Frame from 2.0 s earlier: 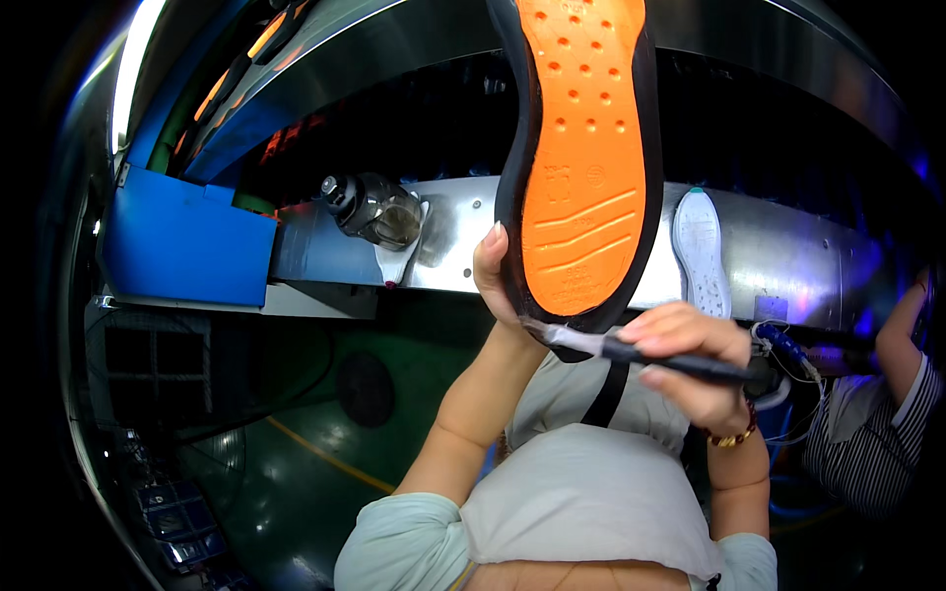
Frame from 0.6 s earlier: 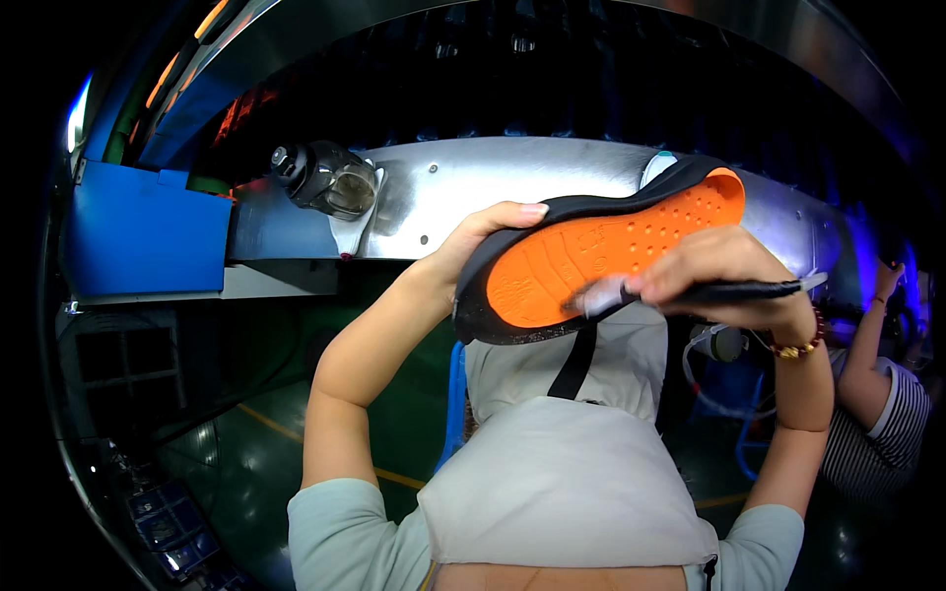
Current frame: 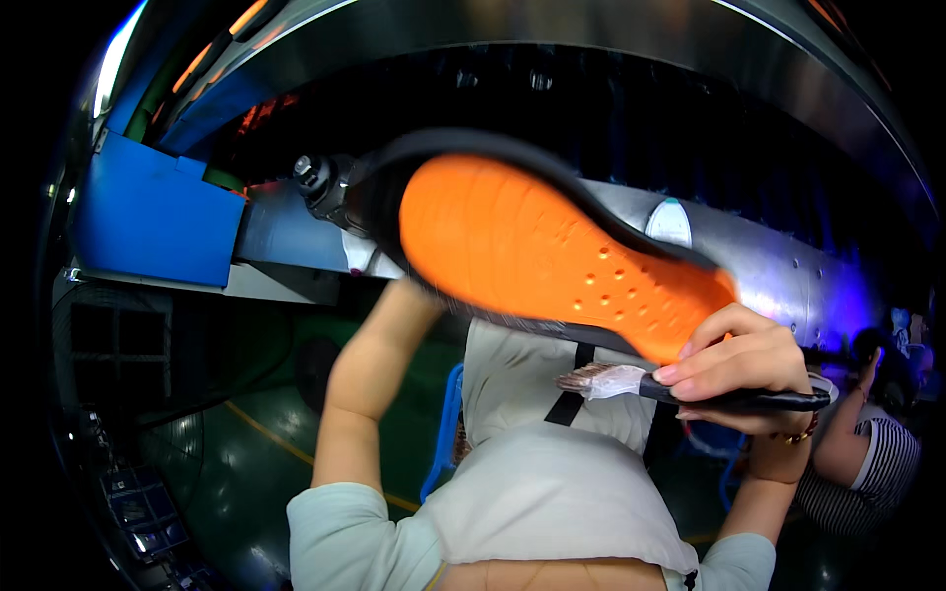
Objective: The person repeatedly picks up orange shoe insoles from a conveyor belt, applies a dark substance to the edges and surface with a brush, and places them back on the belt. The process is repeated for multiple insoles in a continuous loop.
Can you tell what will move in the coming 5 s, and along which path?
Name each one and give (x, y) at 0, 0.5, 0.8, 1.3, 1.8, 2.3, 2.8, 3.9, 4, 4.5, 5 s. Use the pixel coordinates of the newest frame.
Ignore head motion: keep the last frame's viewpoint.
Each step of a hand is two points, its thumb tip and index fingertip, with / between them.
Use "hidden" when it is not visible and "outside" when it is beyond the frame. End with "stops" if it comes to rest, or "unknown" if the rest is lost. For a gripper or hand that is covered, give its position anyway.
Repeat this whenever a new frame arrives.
black-handled glue brush: (687, 390) (641, 229) (637, 372) (667, 294) (694, 347) (665, 314) (670, 387) (705, 327) (717, 347) (721, 321) (644, 244)
orange and black shoe sole: (547, 251) (599, 256) (555, 242) (572, 224) (524, 191) (584, 151) (642, 272) (585, 288) (571, 286) (567, 271) (582, 247)
left hand: (507, 233)/(546, 214) (533, 210)/(611, 213) (486, 204)/(573, 200) (478, 196)/(571, 172) (416, 175)/(529, 123) (464, 219)/(556, 173) (574, 235)/(607, 268) (469, 268)/(499, 293) (451, 275)/(482, 293) (450, 275)/(506, 276) (545, 259)/(566, 257)
right hand: (678, 402)/(675, 379) (630, 237)/(631, 219) (622, 366)/(622, 354) (649, 320)/(646, 299) (672, 357)/(674, 336) (673, 342)/(676, 312) (656, 398)/(646, 389) (701, 348)/(696, 334) (706, 353)/(702, 339) (705, 334)/(700, 314) (617, 228)/(618, 257)

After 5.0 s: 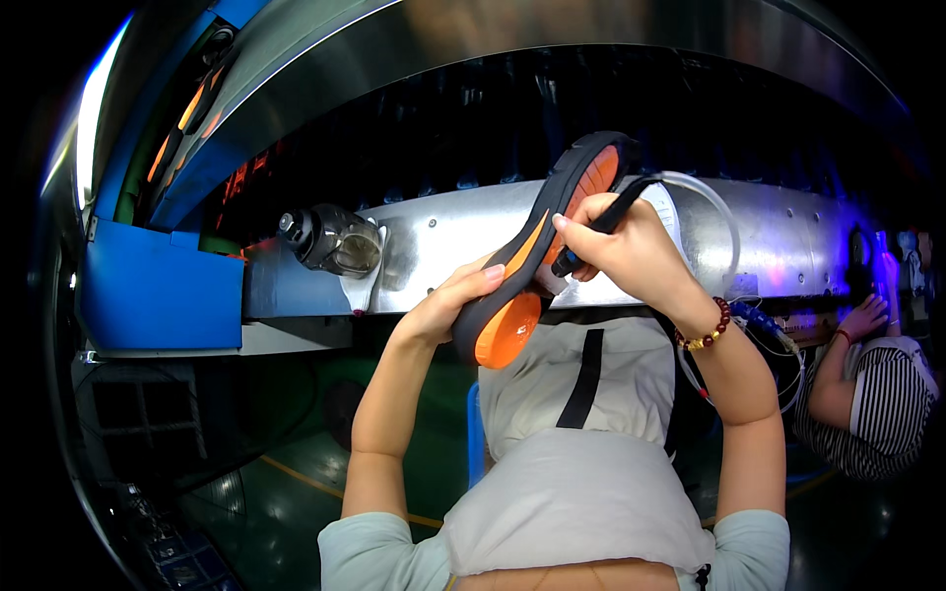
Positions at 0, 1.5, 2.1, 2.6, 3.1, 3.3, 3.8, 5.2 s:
black-handled glue brush: (594, 232) (637, 175) (670, 230) (712, 263) (703, 244) (703, 251) (707, 230) (660, 285)
orange and black shoe sole: (544, 248) (526, 236) (243, 44) stops
orange and black shoe sole: hidden hidden outside outside outside outside outside (576, 261)
left hand: (504, 270)/(532, 261) (465, 266)/(510, 250) (205, 104)/(237, 50) outside outside outside (300, 50)/(295, 24) (482, 227)/(558, 200)
right hand: (563, 224)/(573, 250) (633, 165)/(622, 168) (698, 215)/(681, 219) (737, 256)/(724, 254) (722, 238)/(713, 231) (712, 247)/(709, 237) (712, 235)/(714, 222) (648, 291)/(641, 278)

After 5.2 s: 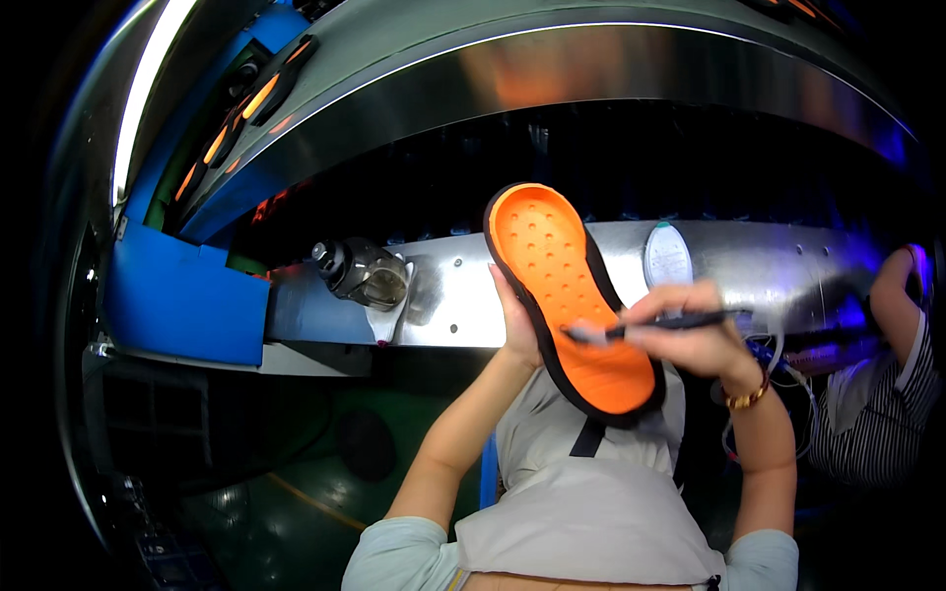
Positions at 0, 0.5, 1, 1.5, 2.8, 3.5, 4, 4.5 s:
black-handled glue brush: (647, 325) (643, 312) (676, 330) (683, 373) (637, 356) (637, 393) (668, 390) (703, 394)
orange and black shoe sole: (571, 303) (581, 291) (538, 260) (524, 245) (546, 202) (606, 234) (617, 341) (553, 319)
left hand: (487, 269)/(558, 245) (476, 263)/(548, 223) (418, 238)/(485, 186) (392, 208)/(475, 155) (456, 259)/(512, 220) (493, 243)/(553, 220) (576, 294)/(603, 310) (481, 270)/(535, 274)
right hand: (635, 331)/(629, 319) (630, 332)/(625, 314) (654, 354)/(651, 333) (679, 388)/(672, 370) (630, 372)/(623, 349) (624, 422)/(616, 403) (662, 401)/(649, 393) (694, 409)/(690, 391)

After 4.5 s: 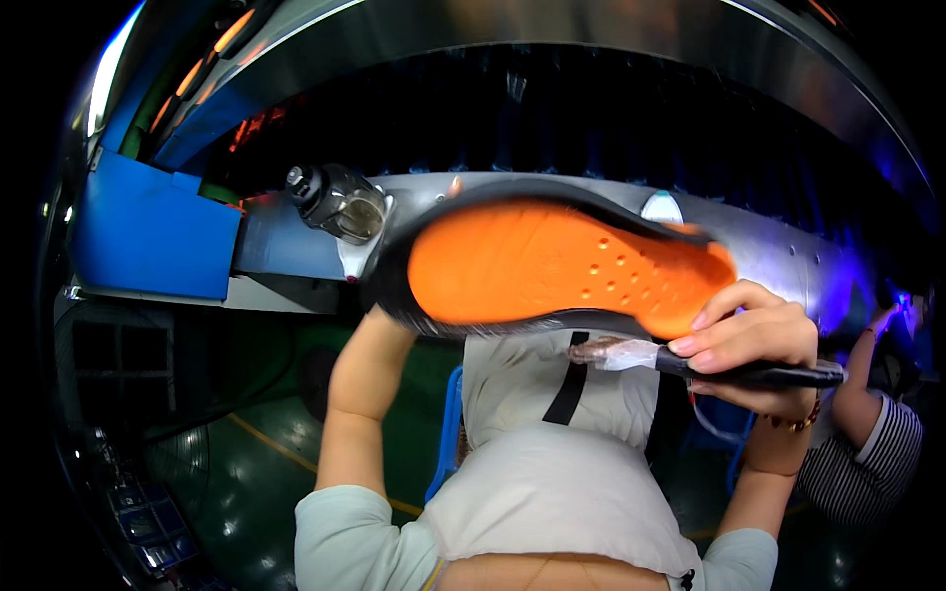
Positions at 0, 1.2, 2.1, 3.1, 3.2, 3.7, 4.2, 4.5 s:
black-handled glue brush: (698, 365) (636, 290) (661, 346) (646, 336) (674, 358) (689, 341) (719, 309) (670, 307)
orange and black shoe sole: (550, 263) (576, 258) (481, 190) (627, 222) (619, 256) (614, 299) (589, 290) (590, 259)
left hand: (469, 207)/(525, 218) (492, 211)/(586, 197) (377, 193)/(502, 111) (518, 214)/(582, 227) (538, 224)/(589, 250) (546, 261)/(572, 293) (460, 270)/(494, 287) (476, 259)/(534, 270)
right hand: (685, 379)/(687, 360) (612, 298)/(603, 276) (645, 359)/(644, 340) (643, 359)/(632, 336) (659, 374)/(645, 356) (682, 358)/(667, 350) (705, 333)/(697, 316) (679, 319)/(668, 294)

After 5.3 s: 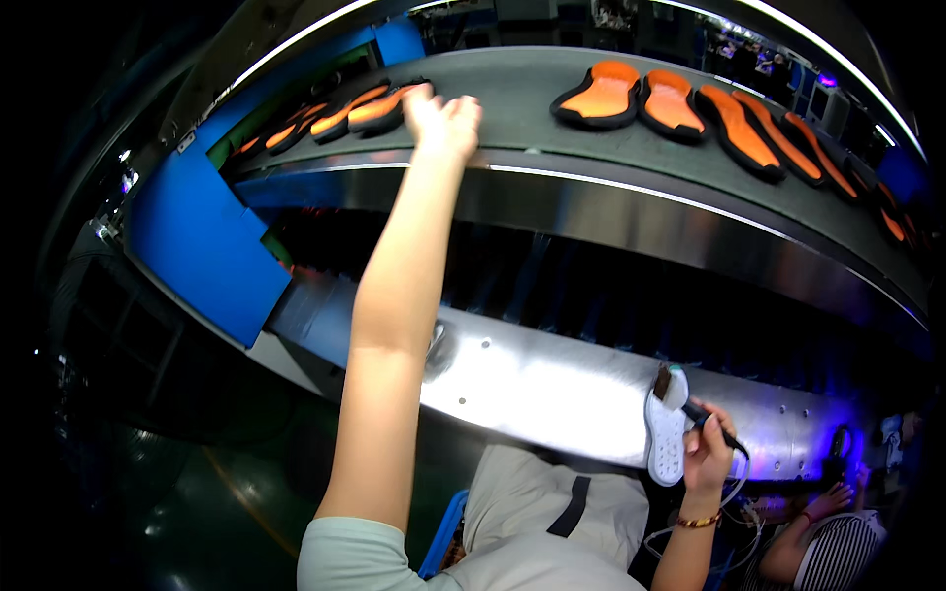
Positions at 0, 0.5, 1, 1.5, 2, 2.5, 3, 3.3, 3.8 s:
black-handled glue brush: (696, 415) (695, 431) (700, 428) (691, 442) (669, 372) (641, 462) (671, 402) (685, 401) (677, 449)
orange and black shoe sole: (599, 95) (569, 107) (446, 129) (511, 390) (616, 433) (578, 414) (620, 421) (623, 414) (593, 388)
left hand: (433, 90)/(442, 83) (530, 147)/(559, 131) (418, 163)/(414, 146) (463, 372)/(529, 341) (574, 381)/(633, 386) (529, 367)/(599, 370) (583, 370)/(640, 374) (580, 365)/(640, 373) (527, 345)/(596, 326)
right hand: (711, 418)/(707, 405) (708, 434)/(703, 424) (708, 429)/(705, 417) (694, 451)/(695, 431) (663, 373)/(663, 362) (629, 463)/(628, 449) (663, 415)/(663, 401) (674, 420)/(672, 404) (661, 459)/(662, 442)

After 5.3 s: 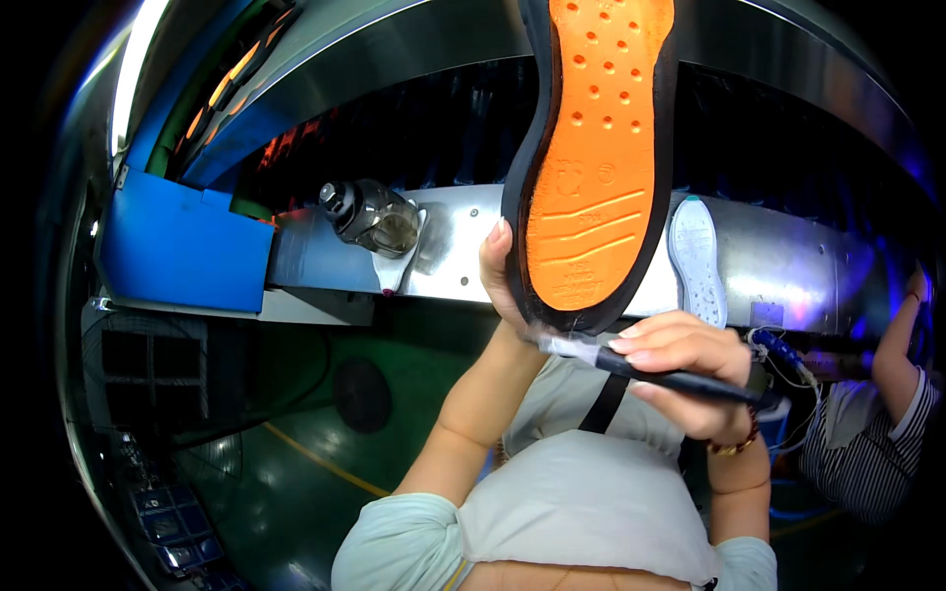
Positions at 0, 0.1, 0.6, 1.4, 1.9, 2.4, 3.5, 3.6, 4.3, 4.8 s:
black-handled glue brush: (647, 371) (678, 312) (685, 321) (722, 330) (686, 269) (637, 295) (697, 352) (703, 318) (690, 335) (691, 381)
orange and black shoe sole: (594, 148) (601, 149) (655, 170) (636, 288) (610, 248) (601, 240) (561, 208) (553, 208) (568, 186) (669, 276)
left hand: (495, 226)/(549, 183) (490, 214)/(546, 170) (539, 188)/(601, 178) (560, 249)/(594, 269) (543, 206)/(619, 206) (530, 214)/(605, 206) (463, 210)/(558, 157) (451, 204)/(547, 144) (455, 221)/(559, 165) (618, 251)/(647, 274)
right hand: (656, 356)/(657, 336) (668, 345)/(668, 320) (668, 362)/(667, 343) (706, 352)/(697, 338) (684, 278)/(681, 258) (629, 288)/(629, 275) (669, 359)/(663, 339) (679, 341)/(676, 319) (696, 347)/(696, 320) (688, 398)/(676, 388)

